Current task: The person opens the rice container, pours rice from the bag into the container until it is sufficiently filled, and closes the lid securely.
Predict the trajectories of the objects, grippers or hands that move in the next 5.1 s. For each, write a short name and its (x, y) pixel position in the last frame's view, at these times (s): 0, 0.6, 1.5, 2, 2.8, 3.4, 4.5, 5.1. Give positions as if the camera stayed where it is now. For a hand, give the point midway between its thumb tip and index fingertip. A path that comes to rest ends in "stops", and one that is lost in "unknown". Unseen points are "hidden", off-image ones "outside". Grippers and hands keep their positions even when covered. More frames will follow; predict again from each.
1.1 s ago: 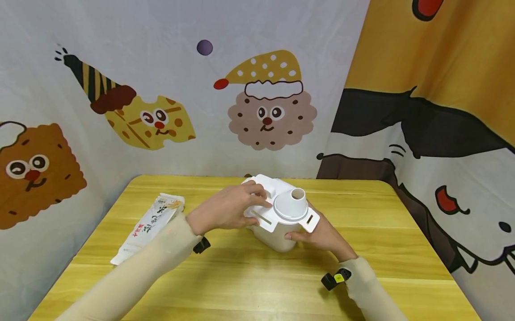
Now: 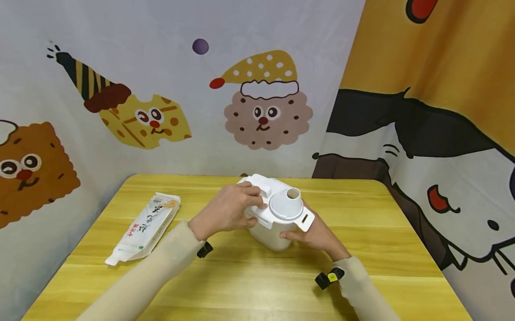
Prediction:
left hand: (260, 215) (261, 213) (263, 195) (263, 189) (262, 189) (261, 192) (259, 193) (260, 197)

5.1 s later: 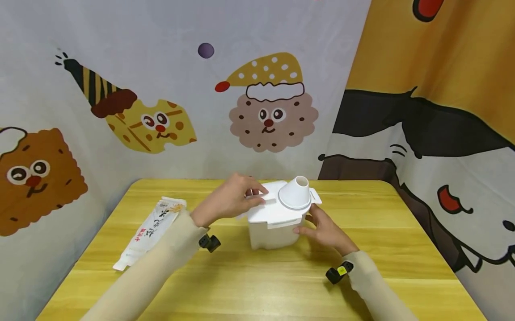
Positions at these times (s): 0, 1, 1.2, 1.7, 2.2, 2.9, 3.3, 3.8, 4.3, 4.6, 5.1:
left hand: (267, 199) (264, 204) (265, 205) (270, 210) (275, 215) (264, 227) (264, 226) (265, 224) (271, 220) (271, 210) (267, 215)
right hand: (295, 215) (294, 213) (294, 212) (294, 205) (295, 205) (295, 205) (295, 205) (295, 204) (296, 206) stops

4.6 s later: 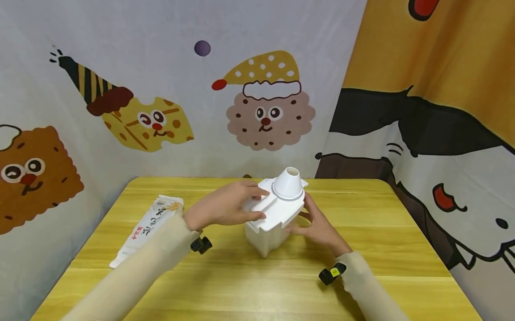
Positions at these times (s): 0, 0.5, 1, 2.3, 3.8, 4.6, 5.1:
left hand: (268, 209) (263, 213) (265, 219) (276, 215) (282, 215) stops
right hand: (293, 208) (292, 208) (292, 204) (290, 210) (290, 220) stops

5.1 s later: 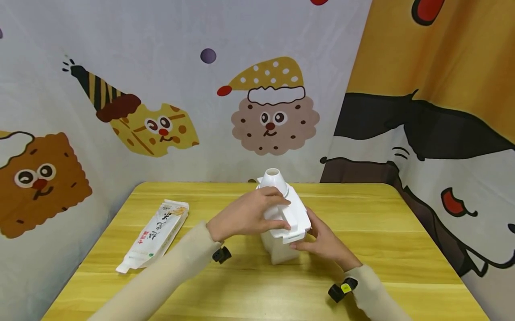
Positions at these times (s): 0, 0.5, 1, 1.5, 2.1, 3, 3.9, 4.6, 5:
left hand: (290, 218) (293, 216) (296, 213) (286, 213) (268, 222) (265, 221) (268, 220) stops

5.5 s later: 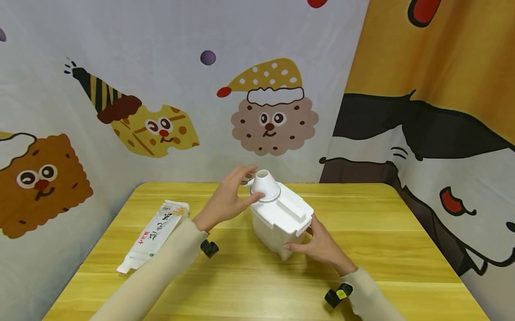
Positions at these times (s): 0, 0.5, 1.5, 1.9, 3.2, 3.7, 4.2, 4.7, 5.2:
left hand: (263, 182) (265, 180) (262, 186) (260, 187) (263, 192) (264, 194) (266, 194) (267, 196) (272, 205)
right hand: (291, 227) (291, 227) (295, 222) (297, 221) (304, 215) (305, 213) (304, 214) (303, 210) (302, 210)

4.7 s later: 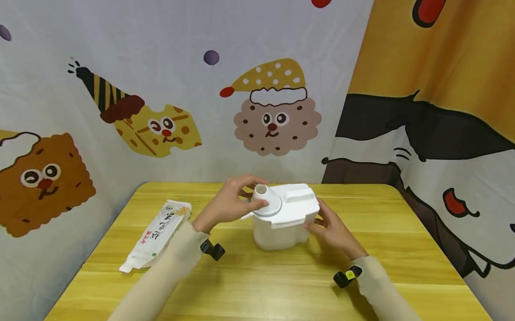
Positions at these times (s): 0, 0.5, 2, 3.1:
left hand: (270, 196) (275, 205) (267, 218) (269, 217)

